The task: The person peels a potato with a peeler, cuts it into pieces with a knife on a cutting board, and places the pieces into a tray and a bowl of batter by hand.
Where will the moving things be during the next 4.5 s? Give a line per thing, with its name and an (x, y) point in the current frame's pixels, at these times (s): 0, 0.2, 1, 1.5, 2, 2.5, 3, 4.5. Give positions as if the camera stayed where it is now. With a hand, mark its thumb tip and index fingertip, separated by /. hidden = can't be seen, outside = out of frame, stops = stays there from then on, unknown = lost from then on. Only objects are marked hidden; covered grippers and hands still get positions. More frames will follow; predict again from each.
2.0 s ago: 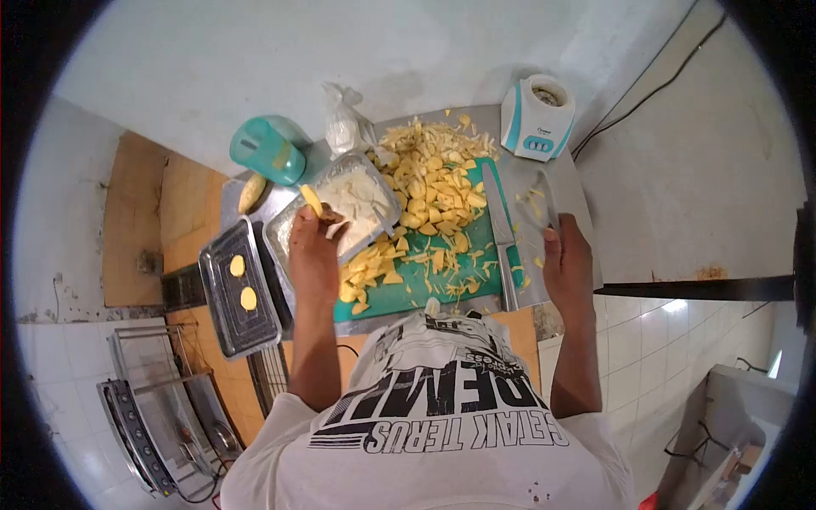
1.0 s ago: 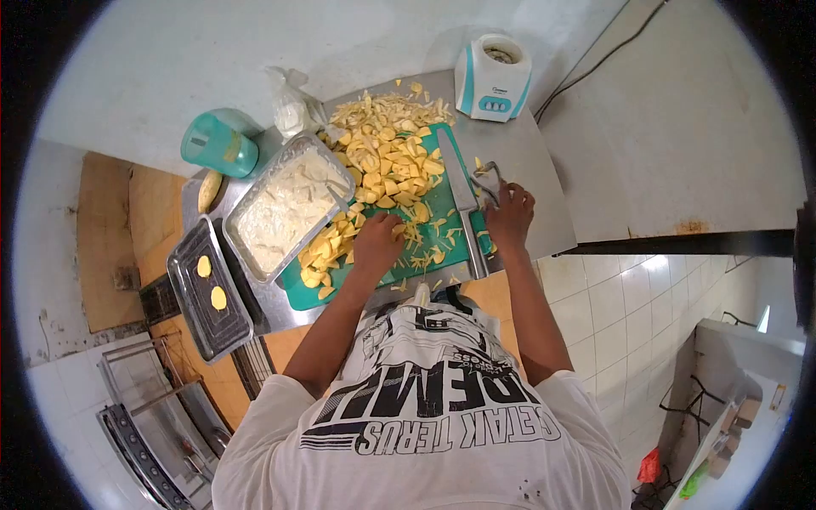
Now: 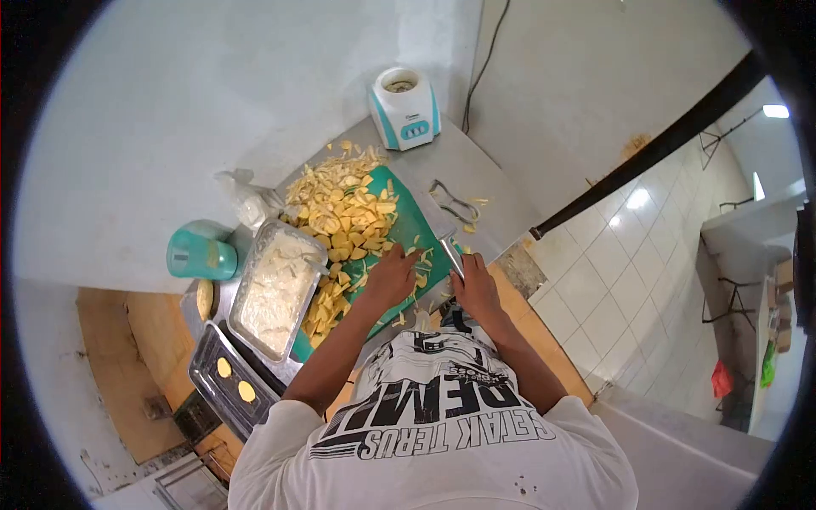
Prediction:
large steel kitchen knife: (440, 227) (446, 227) (497, 279) (461, 247) (440, 244) (434, 246) (435, 246) (445, 254)
left hand: (407, 271)/(421, 245) (399, 269)/(409, 246) (420, 229)/(410, 206) (418, 230)/(413, 216) stops
right hand: (454, 275)/(462, 260) (461, 275)/(471, 258) (513, 337)/(511, 324) (478, 288)/(481, 265) (465, 293)/(454, 257) (462, 304)/(448, 262) (461, 301)/(448, 261) (467, 304)/(462, 272)

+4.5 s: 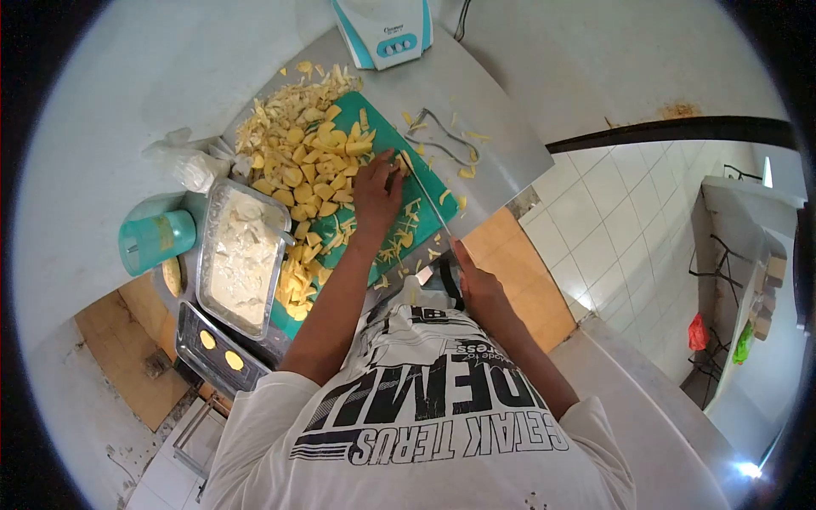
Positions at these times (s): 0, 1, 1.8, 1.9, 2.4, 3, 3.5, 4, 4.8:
large steel kitchen knife: (436, 210) (440, 194) (461, 200) (460, 202) (442, 210) (438, 209) (433, 206) (427, 200) (427, 198)
right hand: (462, 276)/(458, 239) (474, 257)/(468, 220) (488, 264)/(489, 224) (488, 265)/(488, 225) (469, 266)/(468, 226) (465, 265)/(465, 223) (461, 261)/(460, 218) (458, 264)/(455, 224) (446, 265)/(448, 224)

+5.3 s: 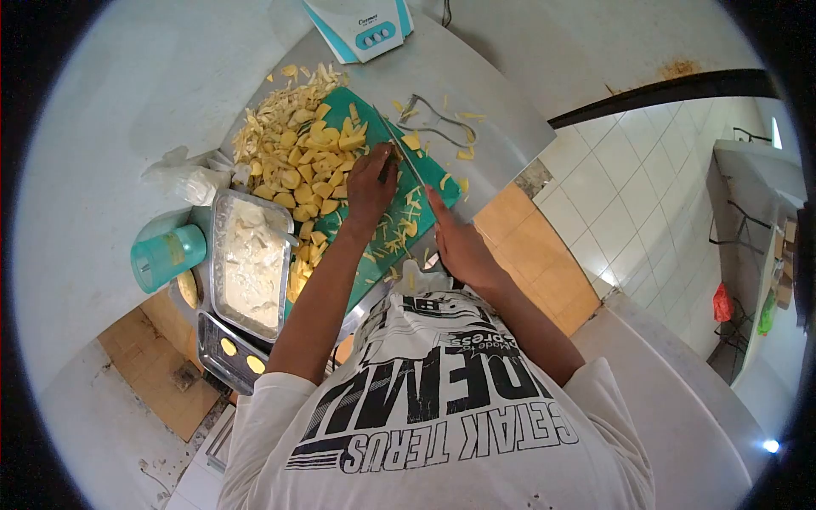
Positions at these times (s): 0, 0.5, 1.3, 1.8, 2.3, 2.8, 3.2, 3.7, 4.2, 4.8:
large steel kitchen knife: (412, 168) (418, 180) (407, 169) (432, 202) (505, 169) (482, 142) (435, 152) (431, 165) (458, 170) (458, 158)
peeled potato chunk: (396, 150) (397, 150) (395, 149) (384, 146) (405, 141) (382, 143) (292, 281) hidden hidden hidden
left hand: (391, 166)/(389, 148) (390, 164)/(389, 147) (392, 161)/(390, 146) (386, 159)/(381, 145) (412, 143)/(387, 130) (392, 159)/(385, 141) (298, 288)/(290, 278) (313, 267)/(301, 257) (384, 186)/(381, 179) (382, 184)/(368, 172)
right hand: (436, 229)/(434, 186) (447, 246)/(441, 203) (432, 227)/(428, 187) (470, 274)/(462, 237) (539, 240)/(537, 200) (532, 206)/(519, 164) (498, 198)/(477, 159) (481, 213)/(470, 172) (493, 236)/(495, 192) (503, 214)/(500, 169)

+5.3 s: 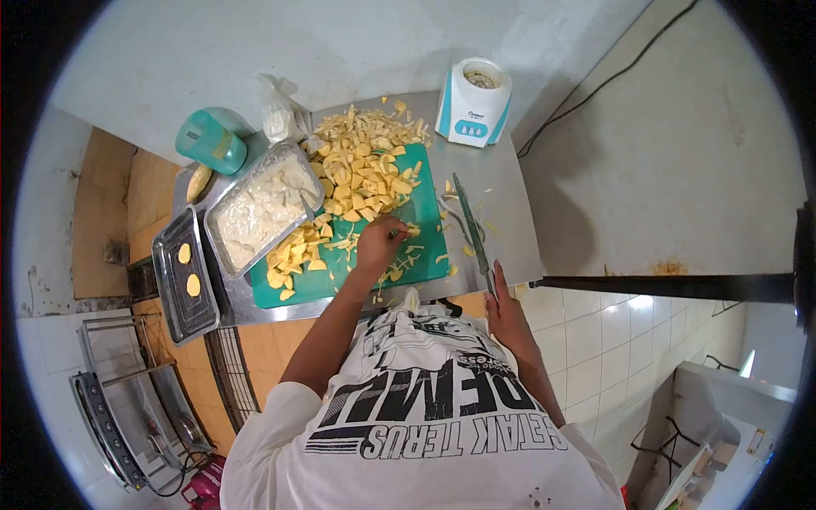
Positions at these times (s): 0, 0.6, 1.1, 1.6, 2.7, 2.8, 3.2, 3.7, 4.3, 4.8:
large steel kitchen knife: (476, 238) (451, 248) (455, 246) (455, 249) (469, 262) (468, 261) (446, 233) (432, 240) (425, 226) (426, 229)
yellow potato wedge: hidden hidden (401, 162) (372, 173) (423, 201) stops
left hand: (406, 237)/(403, 232) (342, 151)/(338, 145) (401, 186)/(405, 170) (367, 169)/(375, 170) (434, 206)/(423, 190) (431, 211)/(421, 190) (417, 211)/(418, 200) stops
right hand: (489, 297)/(502, 262) (471, 298)/(478, 264) (464, 300)/(478, 269) (463, 302)/(477, 272) (477, 318)/(489, 289) (476, 317)/(488, 287) (451, 291)/(457, 257) (434, 302)/(442, 266) (424, 284)/(434, 252) (422, 288)/(436, 257)

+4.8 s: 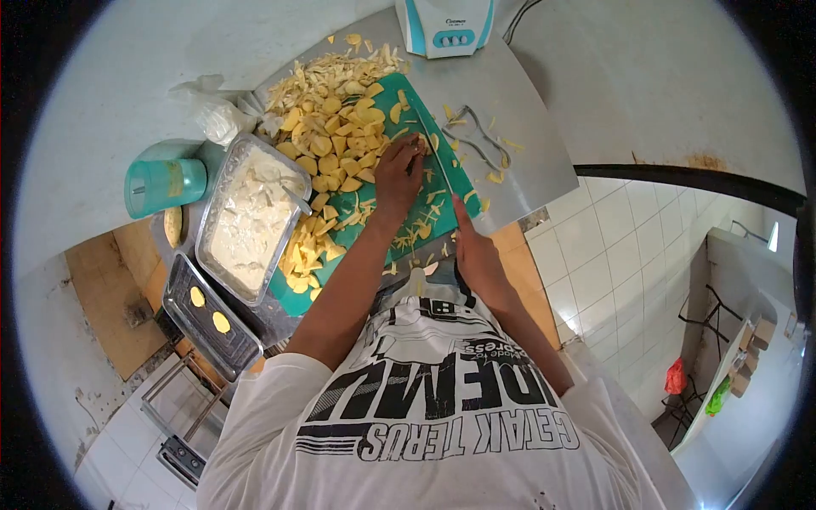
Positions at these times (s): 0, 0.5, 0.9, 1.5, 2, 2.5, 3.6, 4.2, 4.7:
large steel kitchen knife: (442, 172) (448, 196) (444, 192) (435, 169) (444, 171) (443, 156) (436, 148) (443, 171) (445, 170)
yellow potato wedge: (423, 144) (424, 145) (424, 145) (424, 144) (430, 144) (431, 143) (429, 146) (442, 170) (443, 168)
left hand: (420, 155)/(420, 145) (420, 154)/(418, 141) (420, 154)/(420, 143) (419, 155)/(420, 148) (430, 159)/(425, 146) (433, 161)/(429, 147) (426, 161)/(428, 148) (425, 158)/(441, 154) (423, 157)/(436, 153)
right hand: (461, 241)/(464, 202) (467, 266)/(467, 226) (463, 264)/(464, 220) (450, 235)/(452, 193) (459, 234)/(463, 194) (461, 220)/(464, 174) (453, 204)/(447, 160) (456, 232)/(457, 186) (465, 232)/(459, 185)

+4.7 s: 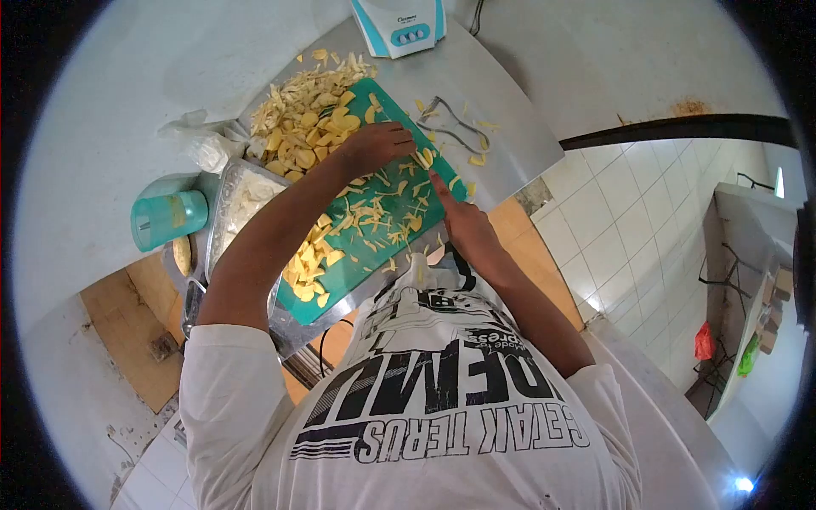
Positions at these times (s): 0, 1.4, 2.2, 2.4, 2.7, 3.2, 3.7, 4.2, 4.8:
large steel kitchen knife: (422, 161) (456, 157) (367, 177) (328, 219) (297, 251) (269, 233) (279, 239) (293, 214) (326, 220)
yellow potato wedge: (421, 159) (416, 163) (382, 234) (354, 271) (320, 295) (288, 309) (297, 287) (307, 267) (323, 273)
left hand: (400, 152)/(411, 146) (424, 177)/(405, 148) (394, 246)/(370, 226) (367, 282)/(341, 264) (327, 304)/(311, 288) (297, 314)/(281, 303) (304, 295)/(284, 281) (297, 282)/(284, 271) (315, 286)/(312, 259)
right hand: (452, 217)/(438, 173) (477, 206)/(487, 163) (386, 238)/(389, 205) (362, 269)/(358, 240) (326, 296)/(325, 266) (290, 272)/(295, 250) (300, 287)/(306, 261) (306, 269)/(317, 243) (331, 274)/(339, 250)

